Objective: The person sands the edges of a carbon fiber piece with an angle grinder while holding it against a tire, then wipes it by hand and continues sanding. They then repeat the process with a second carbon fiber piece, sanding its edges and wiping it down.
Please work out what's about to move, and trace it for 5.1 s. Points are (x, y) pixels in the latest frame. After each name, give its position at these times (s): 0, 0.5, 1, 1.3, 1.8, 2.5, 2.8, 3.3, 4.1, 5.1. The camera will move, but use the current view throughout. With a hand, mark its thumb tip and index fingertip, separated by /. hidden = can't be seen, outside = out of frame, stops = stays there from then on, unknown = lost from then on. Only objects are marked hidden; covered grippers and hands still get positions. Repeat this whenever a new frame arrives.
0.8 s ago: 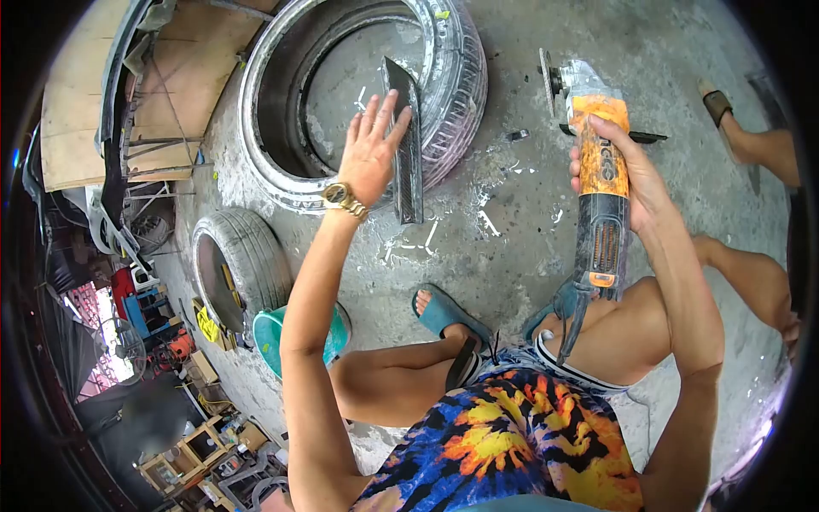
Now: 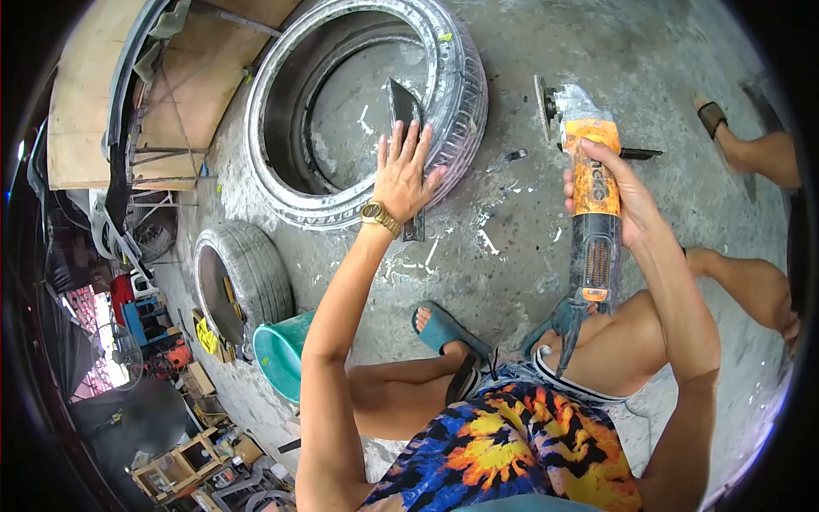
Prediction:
orange and black angle grinder: (594, 192) (599, 191) (602, 194) (592, 192) (579, 194) (577, 203) (576, 206) (577, 207) (621, 245) (609, 251)
long black carbon fiber piece: (409, 156) (409, 156) (393, 173) (342, 162) (369, 174) (356, 177) (352, 179) (356, 186) (385, 120) (360, 144)
left hand: (443, 172)/(427, 128) (397, 207)/(426, 183) (386, 180)/(404, 169) (365, 159)/(347, 143) (327, 148)/(365, 143) (309, 160)/(350, 149) (304, 161)/(346, 147) (299, 160)/(346, 149) (344, 91)/(378, 87) (308, 112)/(350, 103)
right hand: (585, 141)/(572, 154) (591, 141)/(578, 152) (593, 144)/(580, 155) (583, 141)/(569, 151) (565, 151)/(555, 159) (562, 152)/(551, 159) (562, 154)/(552, 162) (562, 158)/(552, 165) (617, 196)/(603, 192) (605, 199)/(593, 198)

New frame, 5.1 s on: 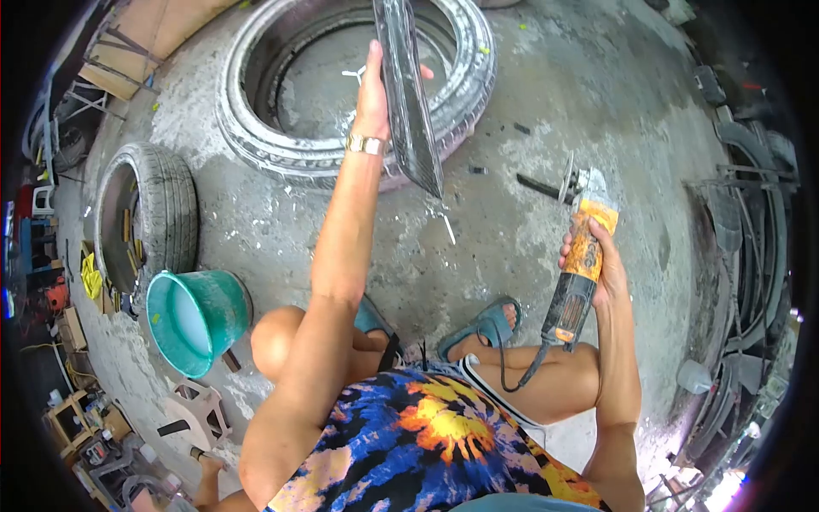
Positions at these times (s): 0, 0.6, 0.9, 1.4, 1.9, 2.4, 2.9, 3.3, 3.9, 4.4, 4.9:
orange and black angle grinder: (582, 260) (573, 248) (571, 245) (582, 244) (576, 234) (574, 233) (577, 237) (578, 233) (579, 232) (541, 156) (535, 127)
long black carbon fiber piece: (406, 96) (403, 113) (423, 102) (396, 139) (400, 137) (404, 128) (415, 131) (416, 124) (425, 131) (457, 134) (457, 134)
left hand: (373, 41)/(415, 56) (376, 59)/(392, 76) (440, 87)/(423, 85) (457, 126)/(440, 101) (451, 145)/(446, 89) (455, 123)/(449, 96) (462, 138)/(452, 98) (463, 122)/(430, 89) (462, 117)/(425, 66) (276, 188)/(245, 159) (405, 104)/(393, 87)
right hand: (592, 219)/(575, 218) (581, 207)/(566, 208) (576, 206)/(561, 207) (586, 201)/(568, 205) (582, 192)/(562, 197) (580, 190)/(561, 196) (586, 193)/(569, 205) (585, 191)/(567, 200) (585, 186)/(567, 195) (551, 112)/(529, 114) (545, 99)/(524, 96)

